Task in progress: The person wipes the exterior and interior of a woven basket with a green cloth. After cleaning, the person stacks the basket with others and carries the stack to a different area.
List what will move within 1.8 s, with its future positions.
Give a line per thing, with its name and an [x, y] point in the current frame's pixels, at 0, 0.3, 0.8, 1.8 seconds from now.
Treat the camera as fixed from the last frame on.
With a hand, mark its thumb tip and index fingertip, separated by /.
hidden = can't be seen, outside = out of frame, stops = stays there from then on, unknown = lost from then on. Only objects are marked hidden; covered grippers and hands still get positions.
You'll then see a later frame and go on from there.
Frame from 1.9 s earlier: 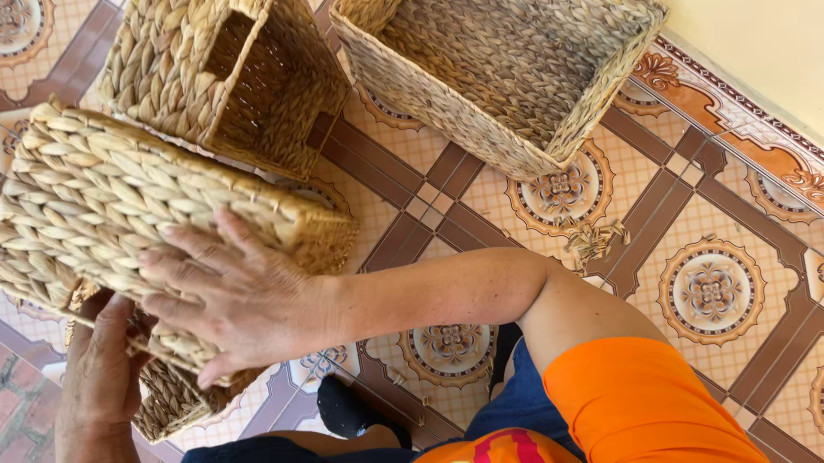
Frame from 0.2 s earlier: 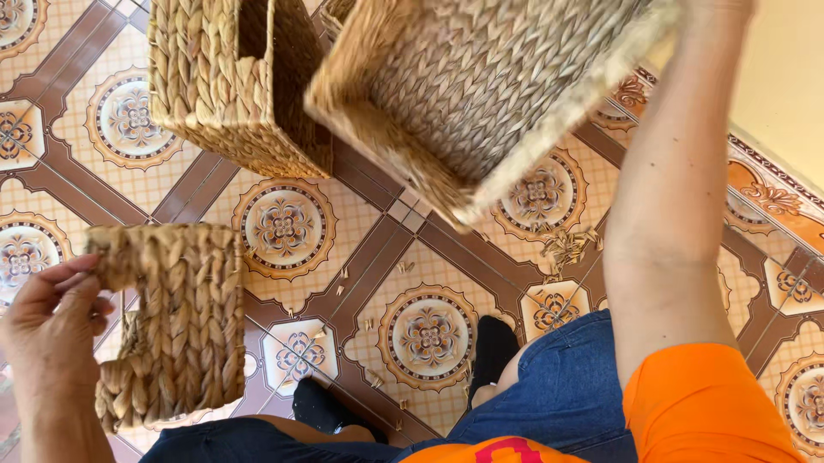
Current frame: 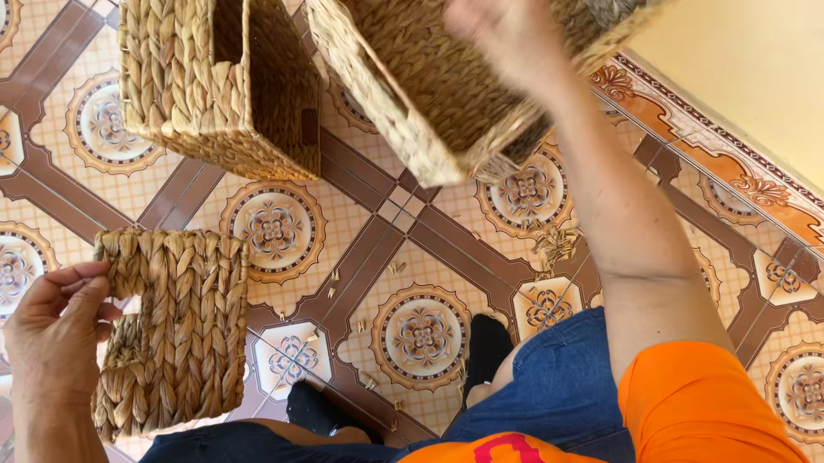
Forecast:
woven rectangular basket: hidden [453, 71] [438, 67] [463, 43]
woven basket with handle slots: [174, 328] [186, 324] [183, 323] [191, 327]
woven basket with handle slots: [219, 84] [219, 84] [219, 84] [199, 85]
left hand: [100, 281]/[99, 270] [123, 277]/[120, 265] [114, 275]/[113, 265] [162, 281]/[158, 292]

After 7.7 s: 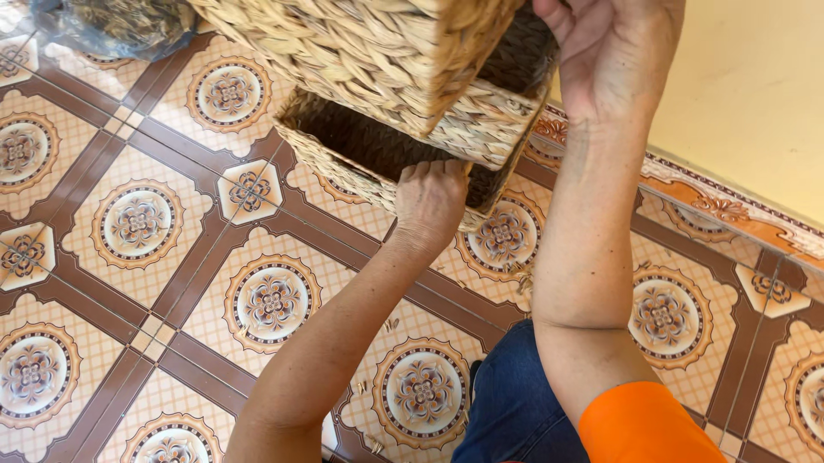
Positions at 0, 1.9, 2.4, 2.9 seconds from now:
left hand: [462, 172]/[450, 180] [327, 194]/[298, 152] [348, 238]/[353, 227] [354, 253]/[363, 241]

